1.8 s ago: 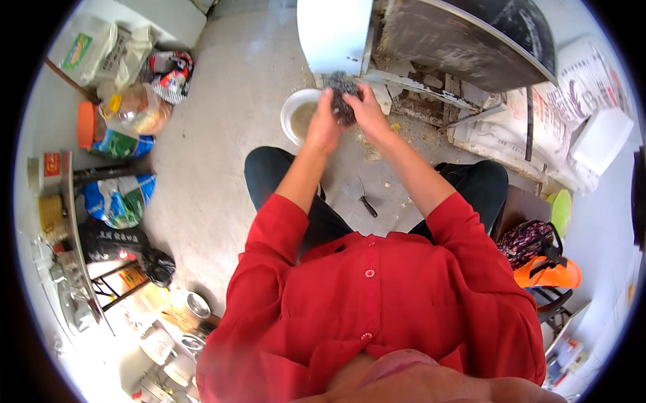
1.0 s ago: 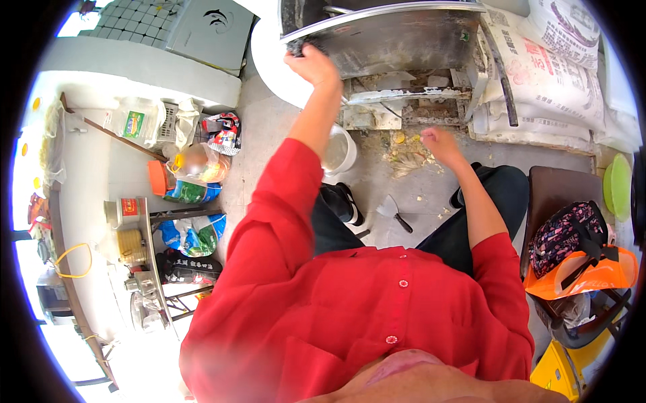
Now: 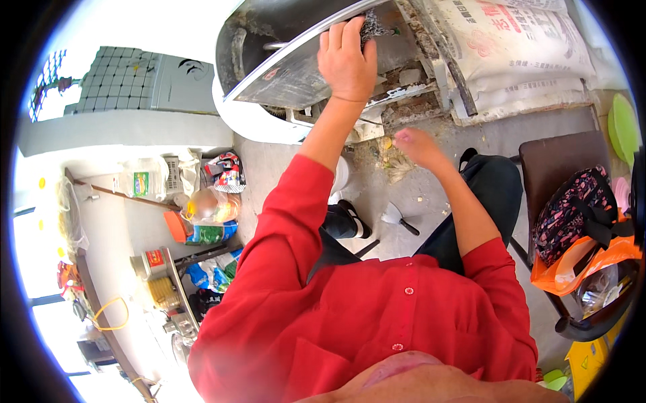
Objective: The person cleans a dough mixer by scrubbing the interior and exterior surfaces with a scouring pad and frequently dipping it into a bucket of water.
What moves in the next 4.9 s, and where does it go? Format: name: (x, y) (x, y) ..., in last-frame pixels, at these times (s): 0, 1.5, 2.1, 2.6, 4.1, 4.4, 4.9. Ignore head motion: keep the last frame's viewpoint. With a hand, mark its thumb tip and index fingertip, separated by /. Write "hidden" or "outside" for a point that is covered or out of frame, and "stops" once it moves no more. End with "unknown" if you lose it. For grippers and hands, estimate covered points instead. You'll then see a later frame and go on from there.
steel wool scouring pad: (369, 27) (340, 74) (372, 70) (375, 137) (393, 163) (338, 40) (334, 60)
left hand: (375, 37)/(369, 19) (335, 73)/(335, 79) (373, 70)/(375, 72) (365, 137)/(367, 128) (361, 181)/(363, 179) (365, 176)/(369, 172) (369, 172)/(372, 168)
right hand: (395, 143)/(398, 141) (385, 145)/(390, 144) (391, 115)/(391, 116) (376, 157)/(372, 122) (385, 152)/(390, 143) (328, 51)/(343, 32) (326, 70)/(340, 51)

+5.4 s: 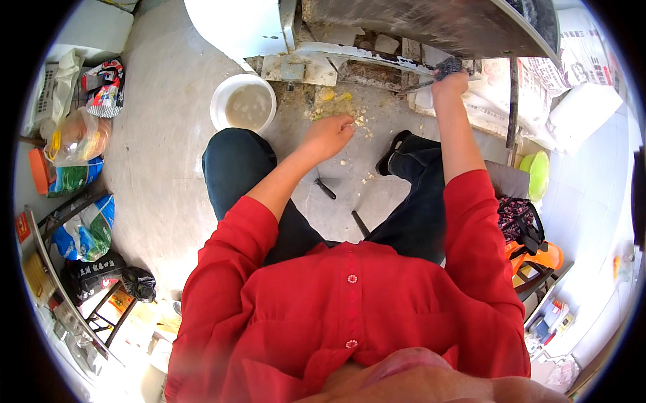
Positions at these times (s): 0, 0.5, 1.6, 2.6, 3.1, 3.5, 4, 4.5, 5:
steel wool scouring pad: (448, 69) (457, 63) (488, 65) (339, 33) (353, 38) (339, 24) (333, 27) (358, 26) (457, 58)
left hand: (352, 128)/(350, 122) (353, 127)/(351, 121) (355, 123)/(355, 119) (348, 119)/(347, 115) (348, 115)/(347, 111) (347, 114)/(347, 110) (340, 113)/(341, 107) stops
right hand: (457, 62)/(450, 55) (458, 55)/(451, 46) (485, 52)/(480, 41) (359, 23)/(353, 20) (364, 25)/(357, 21) (341, 11)/(335, 10) (335, 10)/(329, 10) (364, 16)/(357, 13) (448, 41)/(441, 36)

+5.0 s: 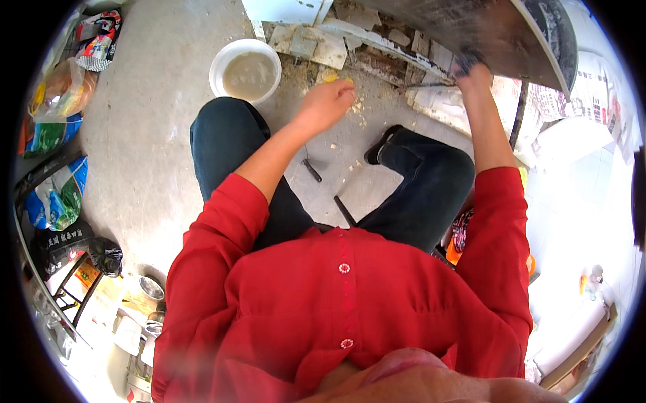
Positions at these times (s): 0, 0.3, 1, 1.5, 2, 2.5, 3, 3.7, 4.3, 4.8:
steel wool scouring pad: (465, 63) (377, 19) (408, 24) (374, 14) (460, 46) (508, 81) (499, 63) (517, 66) (357, 48) (336, 42)
left hand: (346, 96)/(344, 89) (347, 96)/(347, 89) (343, 95)/(345, 89) (342, 96)/(343, 90) (340, 97)/(342, 90) (340, 97)/(342, 88) (349, 97)/(349, 91) (344, 99)/(345, 94) (344, 50)/(356, 47) (350, 39)/(334, 27)
right hand: (460, 46)/(454, 40) outside (424, 8)/(410, 6) outside (470, 35)/(463, 27) (509, 62)/(503, 51) (514, 58)/(505, 46) (526, 59)/(518, 47) (358, 43)/(364, 28) outside

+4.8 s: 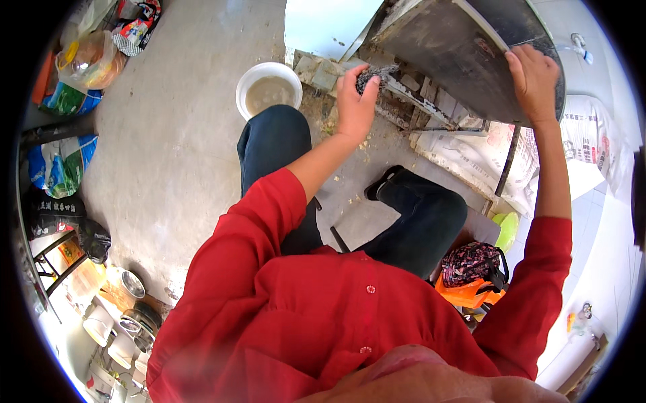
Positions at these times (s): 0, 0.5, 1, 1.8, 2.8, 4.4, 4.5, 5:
steel wool scouring pad: (367, 81) (416, 9) (412, 2) (420, 7) outside (421, 6) (417, 6) (415, 8)
left hand: (379, 80)/(368, 67) (415, 22)/outside (411, 9)/outside (429, 19)/(415, 2) (442, 14)/outside outside outside outside
right hand: (513, 55)/(516, 48) (506, 52)/(509, 57) (502, 50)/(506, 55) (500, 51)/(507, 62) (497, 49)/(506, 59) stops

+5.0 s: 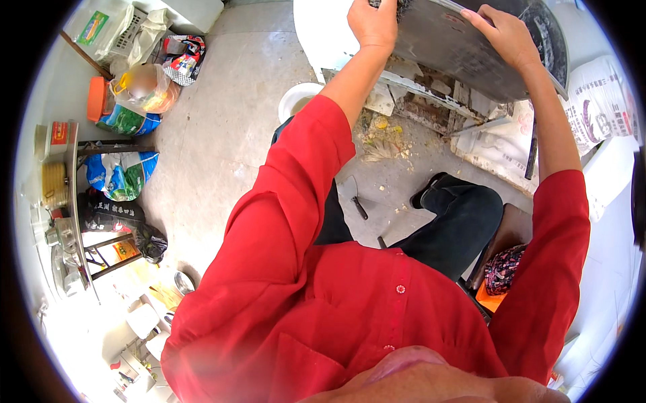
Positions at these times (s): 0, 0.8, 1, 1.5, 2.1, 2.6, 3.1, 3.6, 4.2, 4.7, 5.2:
steel wool scouring pad: (392, 7) (389, 53) (385, 18) (399, 12) (397, 9) (399, 14) (392, 25) (388, 24) (396, 3) (397, 2) (392, 27)
left hand: outside (391, 49)/(380, 47) (386, 18)/(377, 17) (392, 21)/outside (410, 12)/outside (399, 7)/(390, 2) (393, 20)/(386, 17) (386, 17)/(380, 14) outside outside (394, 21)/(387, 18)
right hand: (467, 13)/(488, 24) (470, 16)/(482, 21) (477, 18)/(488, 24) (476, 18)/(485, 24) (482, 20)/(491, 27) stops

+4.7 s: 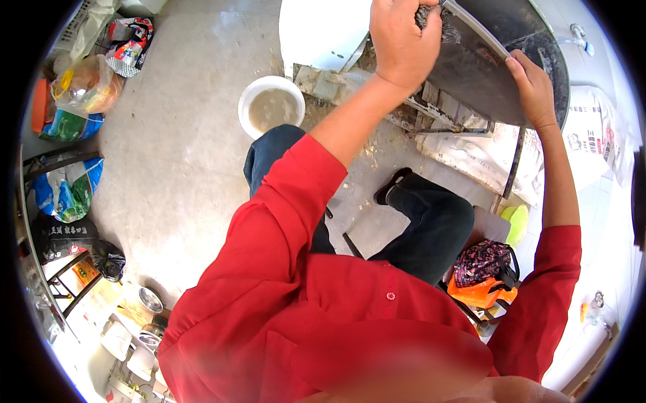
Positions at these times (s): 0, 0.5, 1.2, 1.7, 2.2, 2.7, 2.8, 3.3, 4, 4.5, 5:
steel wool scouring pad: (433, 19) (405, 37) (403, 43) (391, 51) (391, 63) (403, 60) (404, 54) (381, 56) (396, 56) (389, 61) (394, 54)
left hand: (436, 7)/outside (407, 30)/(402, 26) (406, 37)/(402, 32) (391, 44)/(382, 42) (383, 54)/(374, 59) (389, 53)/(377, 52) (393, 47)/(379, 45) (374, 47)/(368, 47) (388, 51)/(379, 48) (382, 56)/(376, 55) (384, 48)/(374, 46)

